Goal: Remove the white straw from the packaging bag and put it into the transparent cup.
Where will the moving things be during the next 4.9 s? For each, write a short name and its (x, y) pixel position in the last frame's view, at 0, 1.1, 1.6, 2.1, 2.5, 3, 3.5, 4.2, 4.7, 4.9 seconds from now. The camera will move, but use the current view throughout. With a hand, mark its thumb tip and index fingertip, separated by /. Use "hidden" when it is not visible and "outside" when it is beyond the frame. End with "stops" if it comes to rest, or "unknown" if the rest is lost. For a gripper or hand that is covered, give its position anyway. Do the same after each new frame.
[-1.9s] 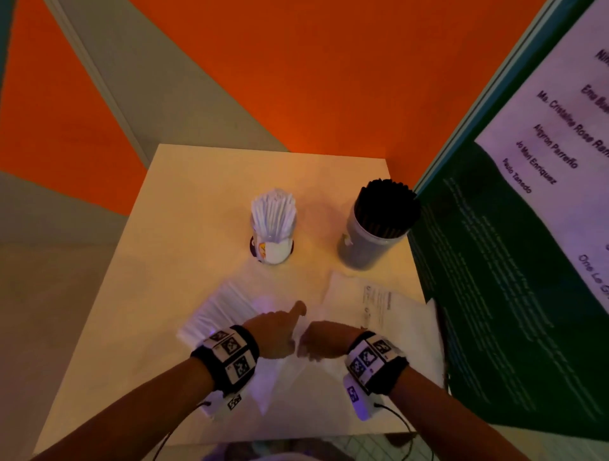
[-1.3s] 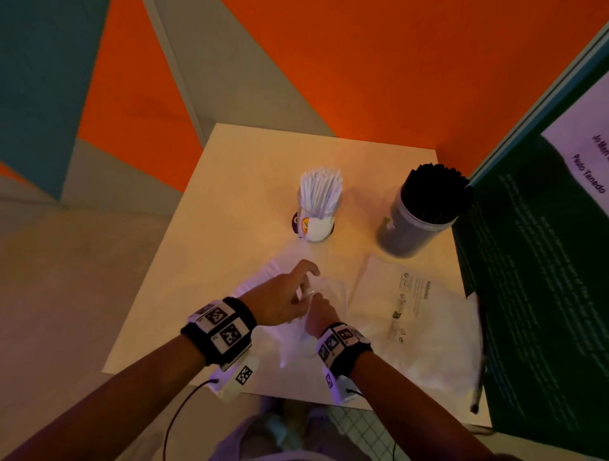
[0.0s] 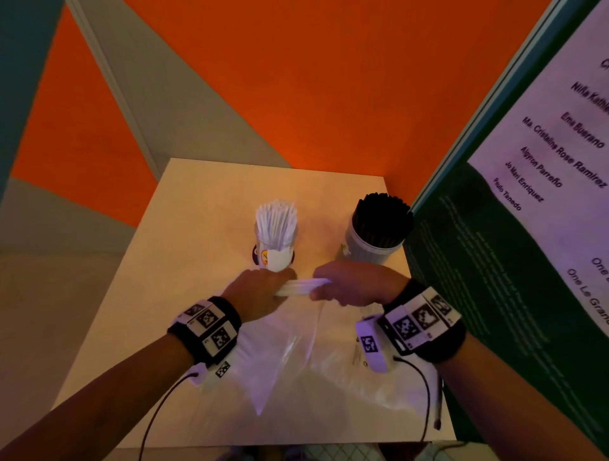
clear plastic straw bag: (271, 347) (271, 347) (271, 347) (271, 347) (271, 347) (271, 347) (246, 322) (245, 321) (252, 323) (268, 339)
bunch of white straws: (301, 286) (296, 190) (290, 220) hidden hidden hidden hidden hidden hidden hidden
bunch of white straws: hidden hidden hidden hidden hidden hidden hidden hidden (345, 329) (370, 289)
left hand: (291, 290)/(295, 273) (281, 236)/(258, 198) (283, 240)/(263, 198) (283, 224)/(276, 197) (285, 221)/(274, 183) (275, 260)/(260, 232) (290, 336)/(283, 339) (275, 339)/(269, 347) (294, 340)/(277, 332) (319, 320)/(303, 295)
right hand: (309, 293)/(321, 295) (311, 169)/(313, 160) (279, 223)/(304, 196) (271, 227)/(283, 199) (270, 219)/(283, 200) (329, 294)/(328, 295) (283, 338)/(282, 332) (268, 353)/(268, 345) (377, 329)/(386, 339) (412, 285)/(419, 301)

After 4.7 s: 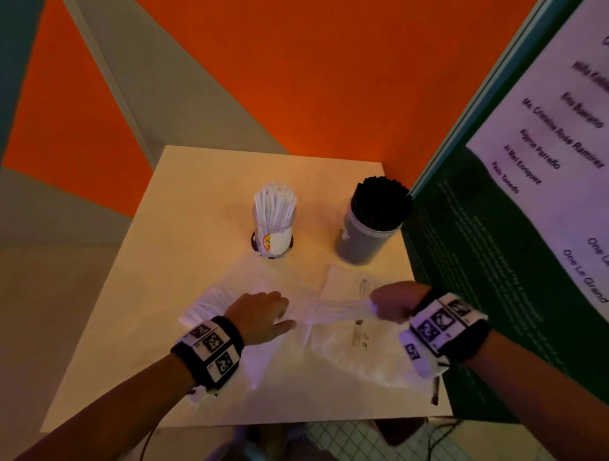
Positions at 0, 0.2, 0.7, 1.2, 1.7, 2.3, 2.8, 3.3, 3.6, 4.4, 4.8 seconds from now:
clear plastic straw bag: (252, 309) (268, 324) (268, 324) (268, 324) (268, 324) (256, 317) (250, 312) (247, 312) (251, 313) (264, 330) (264, 330)
bunch of white straws: (344, 310) (369, 269) (298, 246) (291, 196) hidden hidden hidden hidden hidden hidden hidden
bunch of white straws: hidden hidden hidden hidden hidden hidden hidden hidden (285, 344) (297, 257) (286, 232)
left hand: (295, 321)/(278, 314) (319, 301)/(303, 278) (276, 252)/(277, 242) (289, 219)/(282, 211) (272, 240)/(273, 224) (295, 331)/(269, 319) (277, 334)/(273, 341) (272, 339)/(269, 345) (275, 332)/(271, 339) (282, 258)/(287, 244) (271, 241)/(274, 233)
right hand: (376, 309)/(385, 318) (410, 265)/(418, 280) (325, 196)/(306, 216) (293, 186)/(299, 180) (287, 196)/(281, 180) (322, 313)/(315, 323) unknown

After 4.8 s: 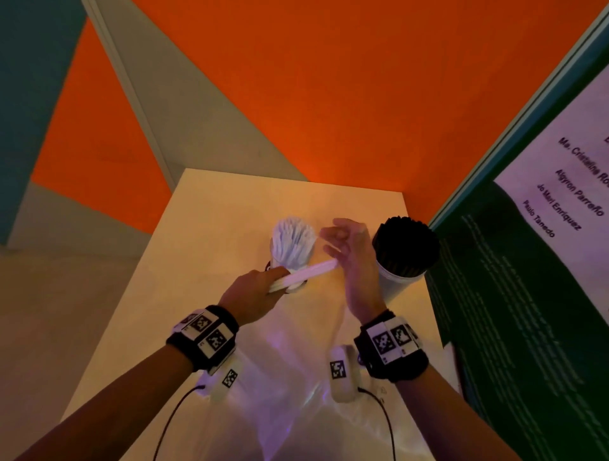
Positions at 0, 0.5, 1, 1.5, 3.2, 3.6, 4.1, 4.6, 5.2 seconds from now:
clear plastic straw bag: (278, 371) (278, 371) (278, 371) (278, 371) (252, 346) (250, 344) (270, 363) stops
bunch of white straws: (303, 276) (324, 208) hidden hidden hidden hidden hidden hidden hidden
bunch of white straws: hidden hidden hidden hidden hidden hidden (399, 363) (326, 316) (308, 263)
left hand: (287, 286)/(291, 276) (302, 262)/(270, 216) (297, 265)/(281, 216) (301, 250)/(297, 221) (278, 392)/(274, 395) (276, 392)/(273, 396) (298, 381)/(285, 373) (307, 321)/(300, 307) (305, 277)/(295, 284)
right hand: (350, 228)/(329, 226) (334, 192)/(339, 182) (297, 244)/(322, 214) (288, 247)/(302, 221) (275, 398)/(275, 377) (268, 390)/(268, 392) (439, 376)/(445, 383) (341, 299)/(344, 306) (335, 229)/(333, 220)

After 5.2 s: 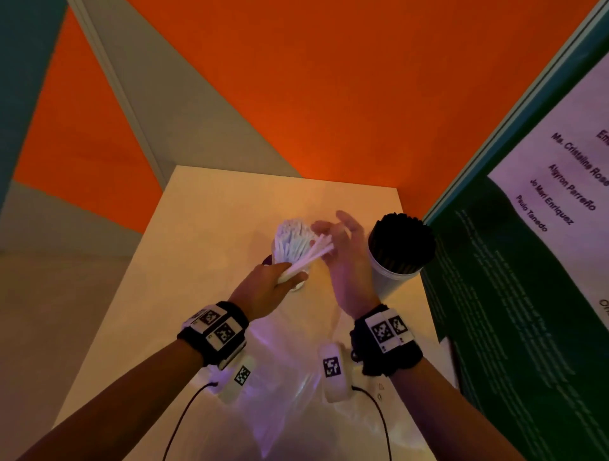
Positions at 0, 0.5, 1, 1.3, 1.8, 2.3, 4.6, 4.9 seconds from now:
clear plastic straw bag: (271, 371) (271, 371) (271, 371) (271, 371) (271, 371) (271, 371) (257, 343) (258, 345)
bunch of white straws: (304, 261) (316, 227) (311, 224) hidden hidden hidden hidden hidden
left hand: (302, 276)/(292, 283) (288, 272)/(280, 273) (292, 274)/(271, 238) (298, 269)/(271, 220) (301, 254)/(297, 220) (299, 244)/(300, 218) (280, 400)/(280, 400) (286, 392)/(285, 393)
right hand: (333, 227)/(330, 218) (326, 203)/(327, 201) (303, 220)/(312, 192) (297, 240)/(290, 225) (278, 252)/(287, 225) (284, 240)/(279, 221) (279, 390)/(277, 381) (334, 405)/(342, 398)

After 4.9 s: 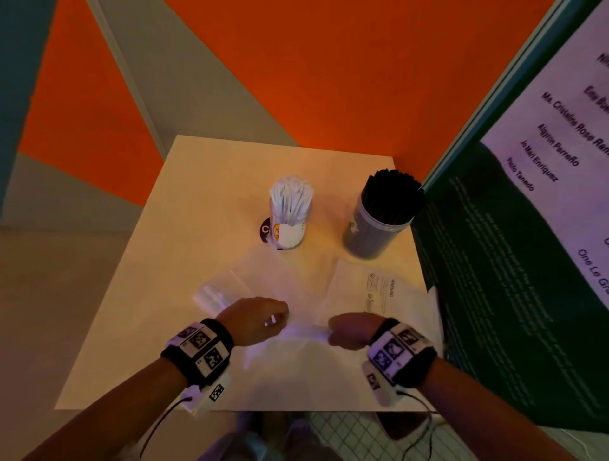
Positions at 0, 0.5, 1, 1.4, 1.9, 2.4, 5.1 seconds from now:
clear plastic straw bag: (259, 299) (274, 313) (274, 313) (274, 313) (274, 313) (274, 313) (255, 296)
bunch of white straws: (306, 331) (357, 261) (307, 235) (314, 181) hidden hidden hidden
left hand: (283, 323)/(282, 325) (339, 280)/(338, 234) (300, 241)/(297, 240) (304, 216)/(297, 196) (293, 215)/(266, 173) (297, 218)/(285, 175) (278, 317)/(274, 322)
right hand: (327, 336)/(334, 334) (393, 267)/(394, 264) (319, 192)/(312, 200) (317, 168)/(322, 163) (297, 179)/(288, 159) (283, 207)/(303, 176) (267, 328)/(260, 320)

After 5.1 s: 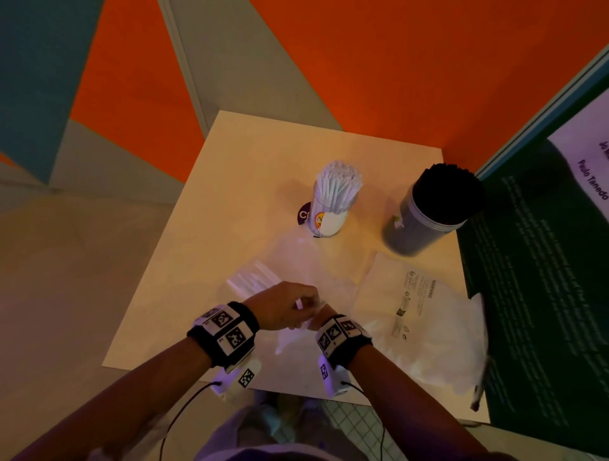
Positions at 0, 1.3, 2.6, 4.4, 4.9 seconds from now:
clear plastic straw bag: (288, 280) (305, 298) (305, 298) (292, 284) (289, 287)
left hand: (319, 308)/(315, 312) (335, 234)/(333, 226) (345, 204)/(318, 154) (335, 308)/(328, 310) (322, 309)/(320, 312)
right hand: (303, 315)/(296, 306) (405, 180)/(380, 195) (340, 186)/(339, 165) (319, 319)/(315, 310) (305, 338)/(285, 325)

